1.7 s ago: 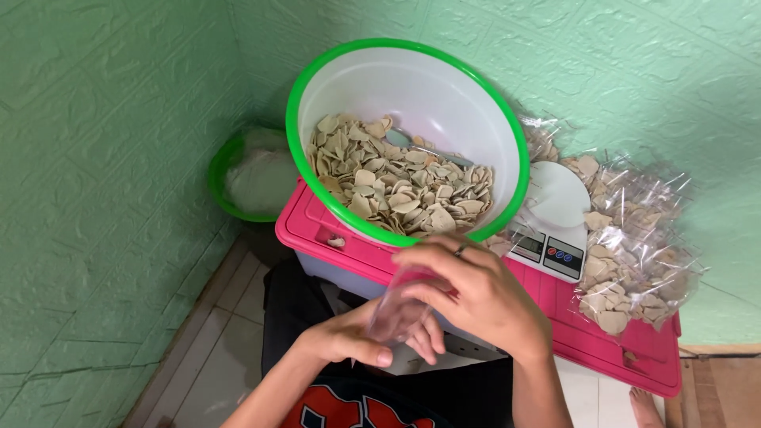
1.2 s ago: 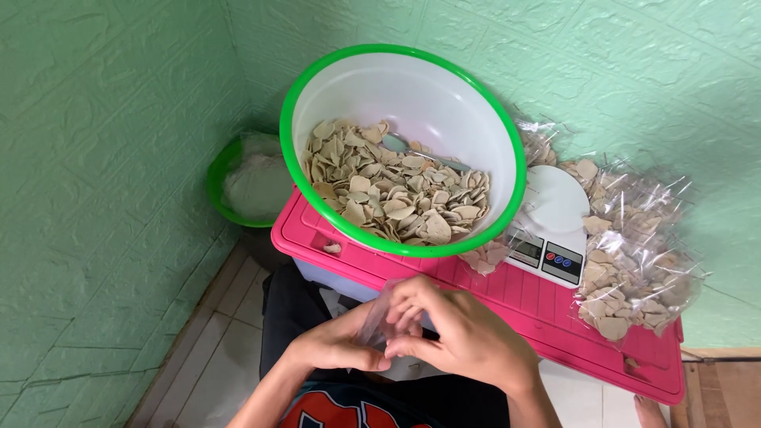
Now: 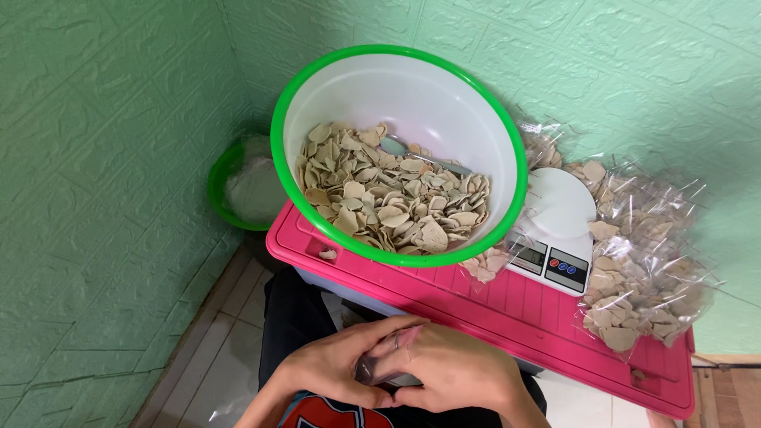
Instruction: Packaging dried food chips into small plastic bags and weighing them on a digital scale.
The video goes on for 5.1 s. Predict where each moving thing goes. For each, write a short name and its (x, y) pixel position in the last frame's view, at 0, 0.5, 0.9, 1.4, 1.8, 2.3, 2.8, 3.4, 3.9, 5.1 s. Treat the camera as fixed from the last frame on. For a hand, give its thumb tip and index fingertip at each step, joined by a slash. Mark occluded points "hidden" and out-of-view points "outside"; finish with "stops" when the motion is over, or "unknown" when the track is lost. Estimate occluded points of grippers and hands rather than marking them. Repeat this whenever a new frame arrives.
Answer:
small clear plastic bag: (388, 353) (381, 358) (378, 358) (382, 352) (386, 358) (383, 368) (363, 337) (336, 117) (353, 115) (362, 117)
metal spoon: (423, 158) (423, 158) (423, 158) (423, 158) (423, 158) (423, 158) (423, 158) (420, 151) (419, 148) (443, 97)
left hand: (388, 402)/(424, 322) (383, 397)/(422, 327) (378, 403)/(422, 336) (382, 390)/(425, 334) (354, 393)/(380, 396) (382, 405)/(409, 376) (355, 378)/(398, 330) (368, 161)/(349, 77) (369, 153)/(354, 90) (372, 147)/(362, 98)
right hand: (394, 397)/(366, 392) (388, 395)/(361, 391) (382, 403)/(384, 397) (377, 393)/(383, 396) (385, 407)/(390, 406) (382, 395)/(367, 400) (462, 218)/(455, 203) (465, 171)/(445, 167) (450, 169)/(435, 161) (453, 75)/(458, 83)

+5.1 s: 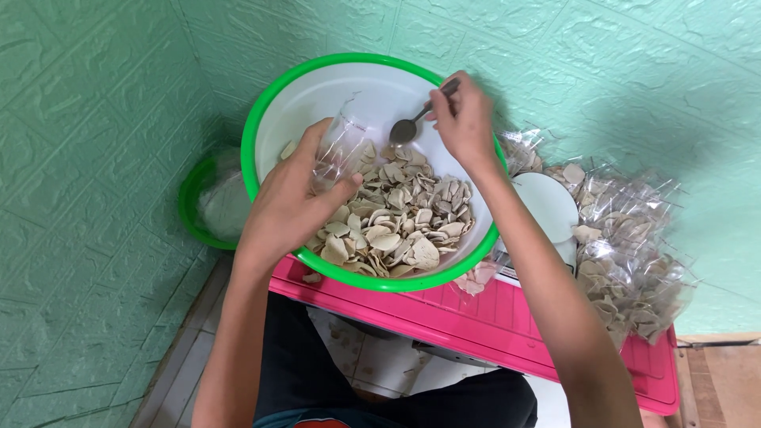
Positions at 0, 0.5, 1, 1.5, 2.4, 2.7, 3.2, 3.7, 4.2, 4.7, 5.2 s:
small clear plastic bag: (342, 145) (341, 147) (341, 138) (326, 133) (327, 145) (320, 144) (343, 155) (351, 148) (335, 146) (322, 123) (326, 124)
metal spoon: (424, 112) (416, 135) (408, 145) (417, 124) (391, 76) (413, 61) (427, 86) (404, 139) (386, 114) (421, 113) (392, 149)
left hand: (355, 178)/(341, 123) (356, 180)/(342, 128) (352, 176)/(330, 126) (348, 179)/(318, 123) (353, 190)/(350, 126) (347, 178)/(334, 131) (344, 201)/(362, 153) (349, 198)/(376, 167) (343, 194)/(364, 143) (343, 174)/(337, 128) (339, 181)/(334, 120)
right hand: (434, 90)/(440, 97) (416, 125)/(413, 134) (418, 128)/(415, 131) (446, 101)/(438, 101) (410, 50)/(402, 50) (443, 37)/(436, 35) (466, 72)/(457, 71) (416, 114)/(411, 120) (412, 94)/(402, 96) (429, 93)/(420, 95) (393, 137)/(385, 145)

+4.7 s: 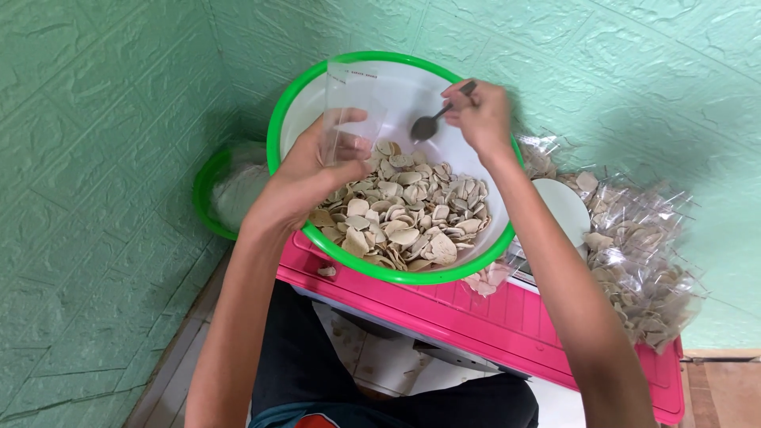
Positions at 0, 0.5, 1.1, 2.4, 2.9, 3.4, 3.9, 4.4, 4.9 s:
metal spoon: (442, 112) (412, 145) (421, 131) (425, 115) (413, 139) (427, 116) (435, 49) (444, 55) (410, 137)
right hand: (451, 92)/(443, 94) (414, 134)/(406, 141) (445, 113)/(434, 114) (442, 97)/(427, 99) (427, 120)/(417, 128) (454, 96)/(441, 99) (473, 15)/(464, 16) (475, 26)/(461, 33) (417, 120)/(407, 127)

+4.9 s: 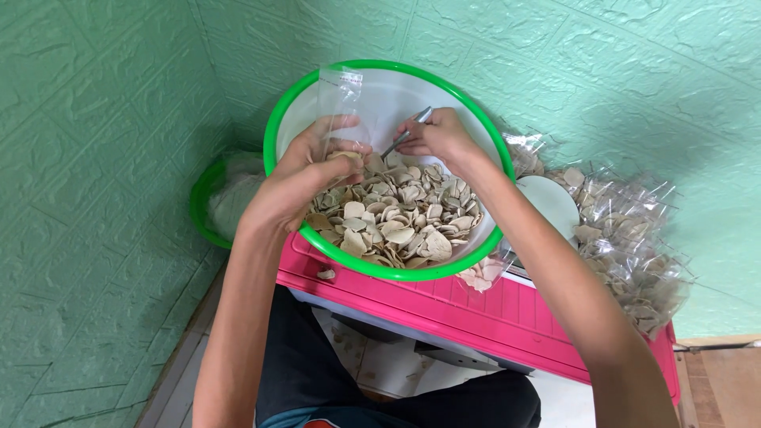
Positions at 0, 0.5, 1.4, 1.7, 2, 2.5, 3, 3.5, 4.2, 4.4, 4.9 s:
small clear plastic bag: (341, 121) (343, 122) (343, 124) (347, 126) (340, 128) (335, 126) (324, 123) (326, 124) (335, 129) stops
metal spoon: (401, 139) (405, 145) (433, 76) (425, 58) (402, 52) (434, 101) (407, 146) (409, 144) (435, 55) (415, 42) (391, 64)
left hand: (361, 166)/(356, 123) (361, 167)/(356, 122) (357, 158)/(356, 124) (360, 159)/(357, 128) (360, 158)/(360, 126) (357, 182)/(351, 119) (346, 165)/(347, 117) (345, 165)/(348, 118) (352, 160)/(348, 126) (344, 163)/(350, 127) (354, 159)/(363, 136)
right hand: (407, 123)/(397, 130) (413, 129)/(404, 137) (469, 61)/(457, 58) (455, 34)/(444, 33) (430, 20)/(415, 26) (450, 81)/(440, 83) (415, 133)/(404, 140) (424, 129)/(414, 135) (470, 36)/(459, 32) (458, 4)/(438, 19) (410, 34)/(394, 46)

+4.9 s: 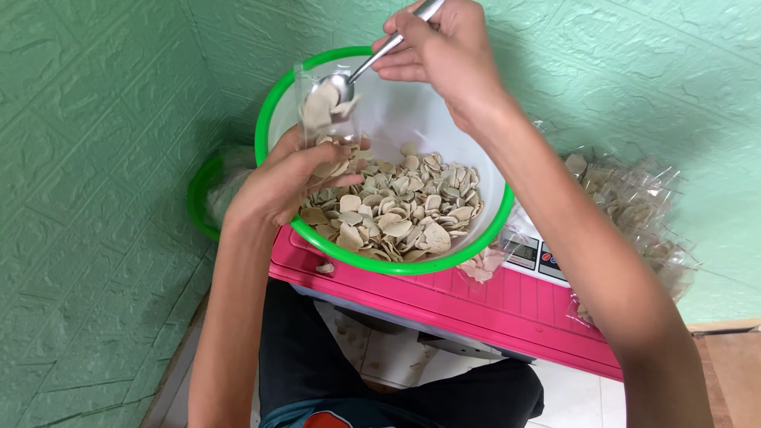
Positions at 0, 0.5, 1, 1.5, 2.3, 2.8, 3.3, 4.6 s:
metal spoon: (383, 50) (373, 24) (411, 85) (386, 124) (403, 109) (412, 26) hidden (388, 129)
left hand: (347, 151)/(357, 126) (340, 153)/(347, 115) (336, 153)/(346, 114) (339, 149)/(347, 114) (342, 150)/(347, 113) (347, 158)/(346, 118) (344, 158)/(346, 114) (351, 165)/(343, 109)
right hand: (402, 18)/(385, 31) outside (423, 68)/(410, 61) (387, 105)/(381, 114) (417, 91)/(407, 93) outside/(435, 2) unknown

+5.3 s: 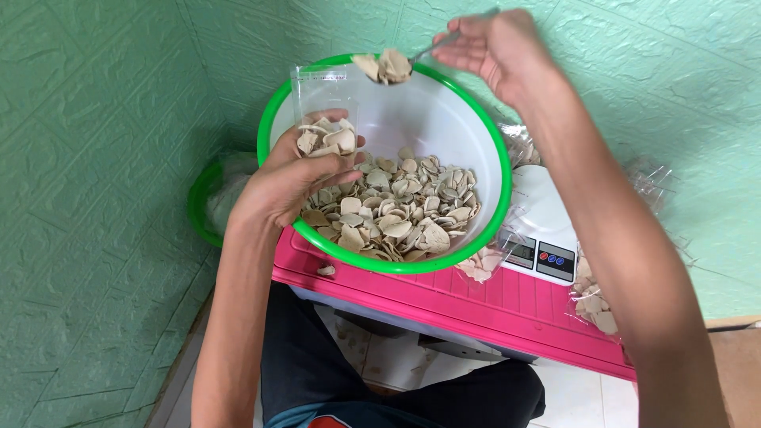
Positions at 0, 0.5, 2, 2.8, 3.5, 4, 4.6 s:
small clear plastic bag: (325, 124) (330, 125) (333, 127) (337, 132) (368, 127) stops
metal spoon: (430, 48) (392, 52) (420, 133) hidden hidden hidden hidden
left hand: (344, 163)/(346, 117) (345, 166)/(349, 125) (357, 155)/(357, 131) (350, 173)/(350, 114) (372, 170)/(372, 135) (380, 174)/(376, 140) (379, 172)/(372, 146)
right hand: (461, 28)/(447, 28) (415, 20)/(406, 27) (431, 114)/(426, 114) (358, 147)/(355, 138) (358, 149)/(367, 138) (363, 154)/(370, 134) (363, 161)/(370, 137)

